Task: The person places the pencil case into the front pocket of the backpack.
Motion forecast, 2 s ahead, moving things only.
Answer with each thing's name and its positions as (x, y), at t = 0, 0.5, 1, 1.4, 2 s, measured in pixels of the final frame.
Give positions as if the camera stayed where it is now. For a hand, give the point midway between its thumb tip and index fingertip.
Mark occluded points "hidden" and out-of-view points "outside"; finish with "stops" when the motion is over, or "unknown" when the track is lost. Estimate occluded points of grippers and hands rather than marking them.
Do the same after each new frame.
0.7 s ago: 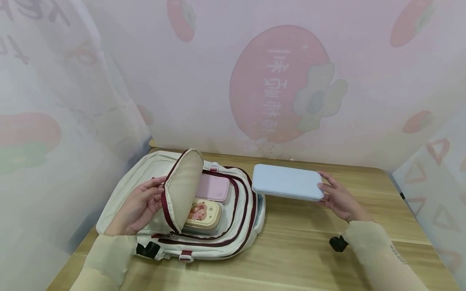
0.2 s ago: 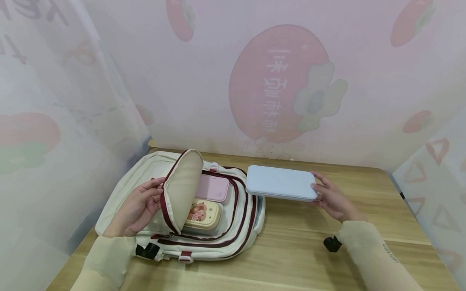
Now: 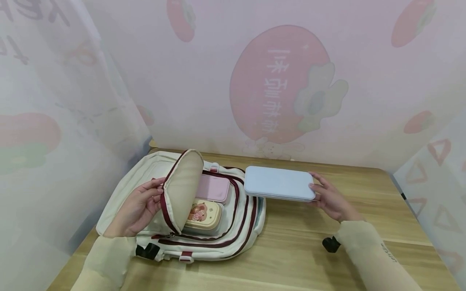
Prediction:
light blue pencil case: (279, 184) (272, 183) (262, 187) (253, 186) hidden
right hand: (299, 177) (293, 177) (283, 180) (274, 179) unknown

